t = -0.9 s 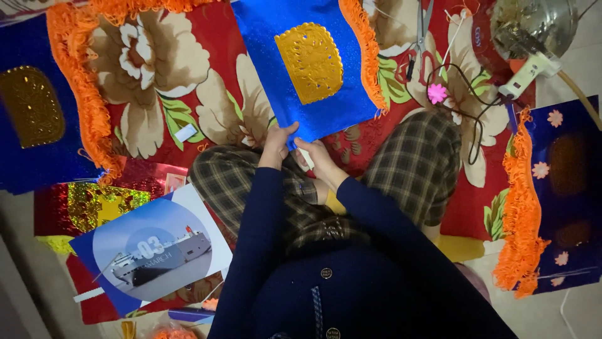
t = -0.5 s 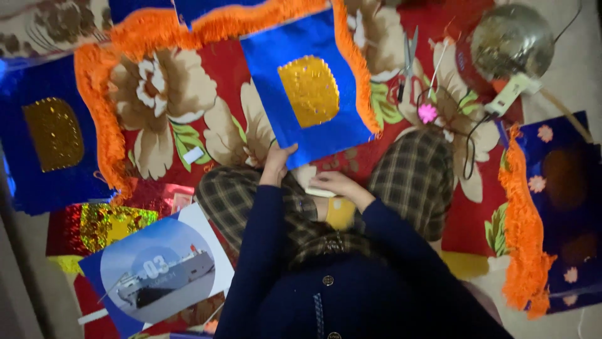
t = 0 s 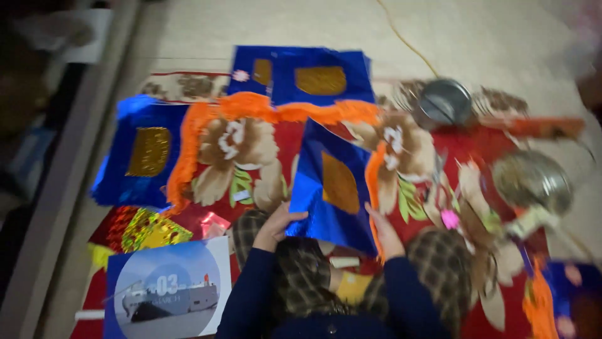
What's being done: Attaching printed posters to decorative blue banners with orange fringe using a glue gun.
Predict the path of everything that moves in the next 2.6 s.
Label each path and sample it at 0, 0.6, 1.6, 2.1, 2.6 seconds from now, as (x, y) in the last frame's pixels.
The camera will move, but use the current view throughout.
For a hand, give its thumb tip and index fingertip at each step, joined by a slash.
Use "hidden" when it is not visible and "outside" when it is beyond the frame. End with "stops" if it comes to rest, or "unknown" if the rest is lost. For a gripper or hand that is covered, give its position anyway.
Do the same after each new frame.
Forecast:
blue banner with gold patch and orange fringe: (339, 185) (322, 85) (284, 79) stops
left hand: (308, 213)/(306, 203) (251, 203)/(273, 193) (254, 195)/(265, 187) (176, 215)/(171, 210) (177, 211)/(176, 208)
right hand: (365, 202)/(365, 204) (341, 69)/(349, 73) (312, 199)/(313, 190) (333, 214)/(329, 213) (331, 211)/(328, 212)

